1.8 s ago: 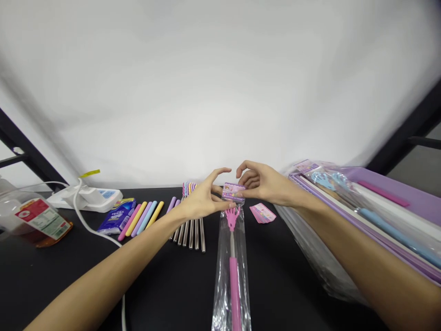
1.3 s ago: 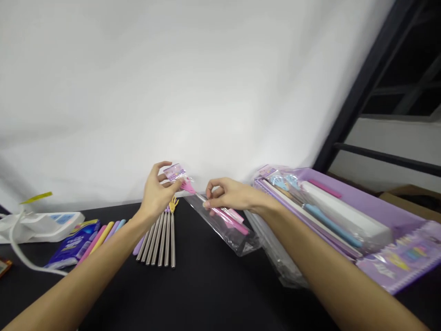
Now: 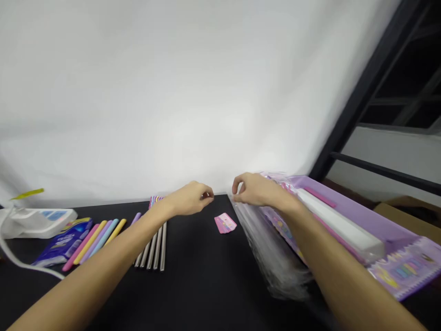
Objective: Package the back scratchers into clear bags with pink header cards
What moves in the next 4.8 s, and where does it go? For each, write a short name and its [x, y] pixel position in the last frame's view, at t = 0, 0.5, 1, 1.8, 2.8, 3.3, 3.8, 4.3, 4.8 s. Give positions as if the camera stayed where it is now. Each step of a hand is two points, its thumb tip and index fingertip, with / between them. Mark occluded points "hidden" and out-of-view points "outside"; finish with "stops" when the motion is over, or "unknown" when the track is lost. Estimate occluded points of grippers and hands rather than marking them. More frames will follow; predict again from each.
bagged pink back scratcher: [303, 215] [270, 208] stops
telescopic metal rod with yellow claw: [164, 243] [164, 243] [162, 242] [184, 177] [180, 184] [181, 201] [171, 204] [174, 201] [174, 202]
yellow handle grip: [115, 233] [115, 233] [115, 233] [139, 227] [147, 196] [152, 202] [141, 210] [125, 205] [115, 201]
left hand: [213, 199]/[215, 204] [145, 212]/[153, 212] [114, 223]/[131, 215] [150, 221]/[155, 222] [162, 197]/[163, 195] [164, 205]/[147, 213] [167, 212]/[159, 223] [174, 206]/[175, 206] [164, 205]/[165, 208]
right hand: [234, 203]/[236, 197] [194, 215]/[197, 210] [165, 230]/[169, 218] [190, 170]/[192, 173] [210, 163]/[199, 171] [198, 176]/[202, 198] [185, 181]/[193, 203] [183, 204]/[185, 206] [182, 207]/[194, 213]

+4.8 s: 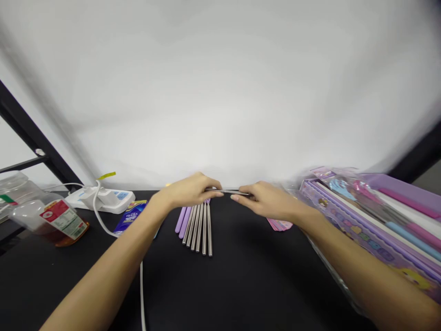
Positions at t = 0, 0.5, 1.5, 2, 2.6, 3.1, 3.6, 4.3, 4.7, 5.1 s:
telescopic metal rod with yellow claw: [231, 191] [229, 182] [190, 172] [192, 174] [184, 168] [181, 168] [204, 181] [220, 178] [230, 182] [235, 188]
yellow handle grip: [176, 186] [145, 172] [88, 147] [90, 150] [74, 140] [56, 146] [103, 173] [130, 172] [149, 176] [165, 187]
left hand: [218, 194]/[217, 197] [218, 181]/[204, 191] [220, 170]/[207, 181] [211, 167]/[199, 180] [203, 163]/[195, 172] [183, 158]/[180, 166] [195, 162]/[186, 174] [199, 164]/[188, 176] [206, 164]/[200, 177] [225, 177]/[216, 187]
right hand: [236, 198]/[245, 205] [241, 188]/[262, 198] [241, 190]/[257, 198] [240, 193]/[262, 197] [241, 188]/[257, 199] [260, 183]/[268, 193] [262, 184]/[272, 196] [265, 180]/[279, 191] [269, 184]/[276, 194] [256, 186]/[261, 196]

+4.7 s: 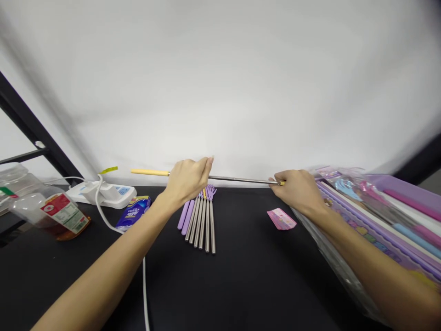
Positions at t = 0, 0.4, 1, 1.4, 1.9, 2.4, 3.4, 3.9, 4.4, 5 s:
telescopic metal rod with yellow claw: [233, 179] [238, 186] [241, 187] [237, 175] [225, 172] [207, 170] [183, 172] [214, 176] [230, 175] [253, 179]
yellow handle grip: [150, 172] [167, 183] [196, 187] [163, 165] [136, 160] [100, 150] [67, 147] [114, 155] [150, 164] [205, 175]
left hand: [210, 161]/[202, 174] [229, 174]/[218, 185] [238, 176]/[232, 188] [211, 156]/[201, 170] [215, 161]/[201, 173] [214, 161]/[201, 172] [228, 169]/[217, 177] [206, 155]/[199, 166] [210, 164]/[200, 175] [207, 161]/[197, 177]
right hand: [273, 182]/[279, 192] [259, 184]/[264, 194] [252, 188]/[252, 192] [260, 179]/[280, 192] [257, 178]/[282, 192] [257, 178]/[279, 194] [252, 183]/[259, 198] [263, 183]/[268, 197] [261, 175]/[278, 191] [268, 178]/[274, 190]

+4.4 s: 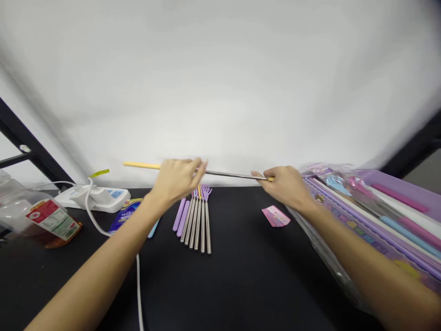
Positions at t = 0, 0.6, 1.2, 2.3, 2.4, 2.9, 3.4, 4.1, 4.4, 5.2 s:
telescopic metal rod with yellow claw: [224, 174] [247, 178] [249, 181] [265, 199] [263, 201] [246, 203] [233, 195] [236, 204] [234, 197] [234, 189]
yellow handle grip: [143, 165] [199, 175] [214, 182] [235, 199] [233, 200] [213, 193] [200, 186] [203, 192] [202, 190] hidden
clear plastic bag: hidden hidden hidden [308, 198] [303, 195] [278, 179] [271, 165] [273, 158] [275, 160] [296, 145]
left hand: [203, 164]/[194, 175] [201, 161]/[191, 177] [229, 183]/[226, 185] [242, 202]/[242, 202] [239, 202]/[240, 201] [224, 200]/[224, 201] [215, 191]/[215, 195] [217, 198]/[214, 201] [215, 193]/[211, 195] [220, 198]/[215, 199]
right hand: [255, 173]/[272, 189] [262, 176]/[268, 188] [254, 184]/[266, 191] [320, 192]/[320, 194] [317, 192]/[315, 194] [280, 181]/[274, 166] [266, 168]/[266, 170] [253, 182]/[255, 187] [253, 180]/[258, 186] [256, 174]/[258, 178]

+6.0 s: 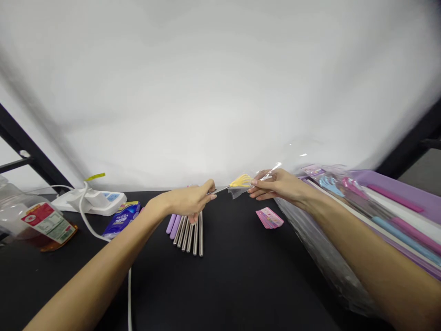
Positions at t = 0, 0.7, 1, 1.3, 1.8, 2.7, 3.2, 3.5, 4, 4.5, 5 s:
telescopic metal rod with yellow claw: [230, 186] [242, 176] [246, 173] [247, 173] [260, 172] [277, 168] [278, 165] [269, 156] [238, 165] [241, 166] [247, 168]
yellow handle grip: hidden [197, 200] [207, 199] [203, 200] [218, 198] [237, 198] [236, 189] [240, 192] [236, 209] [235, 212] [239, 214]
clear plastic bag: [274, 167] [279, 162] [277, 161] [274, 161] [276, 165] [275, 171] [271, 174] [263, 171] [239, 170] [243, 171] [247, 181]
left hand: [216, 198]/[213, 200] [226, 189]/[228, 181] [231, 189]/[229, 181] [230, 196]/[231, 184] [238, 193]/[234, 194] [239, 211]/[227, 208] [233, 201]/[232, 203] [242, 212]/[234, 210] [234, 176]/[234, 166] [244, 179]/[241, 180] [251, 182]/[248, 187]
right hand: [248, 182]/[251, 185] [245, 177]/[243, 180] [241, 180]/[240, 183] [244, 180]/[241, 181] [250, 168]/[245, 171] [244, 179]/[242, 181] [249, 179]/[249, 177] [247, 179]/[245, 178] [231, 202]/[229, 199] [248, 152]/[239, 141] [246, 152]/[244, 155]

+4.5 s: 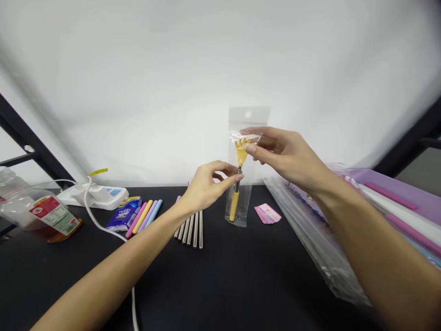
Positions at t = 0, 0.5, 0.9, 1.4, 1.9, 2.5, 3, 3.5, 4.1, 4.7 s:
telescopic metal rod with yellow claw: [240, 162] [247, 164] [242, 168] [239, 172] [240, 169] [268, 158] [260, 163] [239, 192] [237, 216] [236, 215]
yellow handle grip: [234, 206] [238, 208] [237, 208] [236, 208] [236, 206] [248, 190] [243, 200] [247, 246] [248, 281] [245, 277]
clear plastic bag: [243, 167] [246, 177] [244, 180] [241, 182] [241, 180] [261, 177] [254, 179] [245, 228] [246, 255] [244, 259]
left hand: [243, 175]/[241, 176] [250, 178]/[247, 183] [246, 183]/[244, 188] [243, 187]/[240, 192] [243, 184]/[241, 188] [241, 215]/[248, 212] [245, 214]/[238, 196] [235, 176]/[234, 169] [234, 196]/[233, 169] [233, 196]/[236, 182]
right hand: [247, 148]/[239, 137] [246, 148]/[244, 152] [243, 150]/[240, 161] [237, 157]/[236, 165] [239, 157]/[240, 165] [270, 142]/[272, 147] [261, 146]/[263, 151] [232, 176]/[231, 180] [231, 204]/[236, 204] [266, 219]/[286, 212]

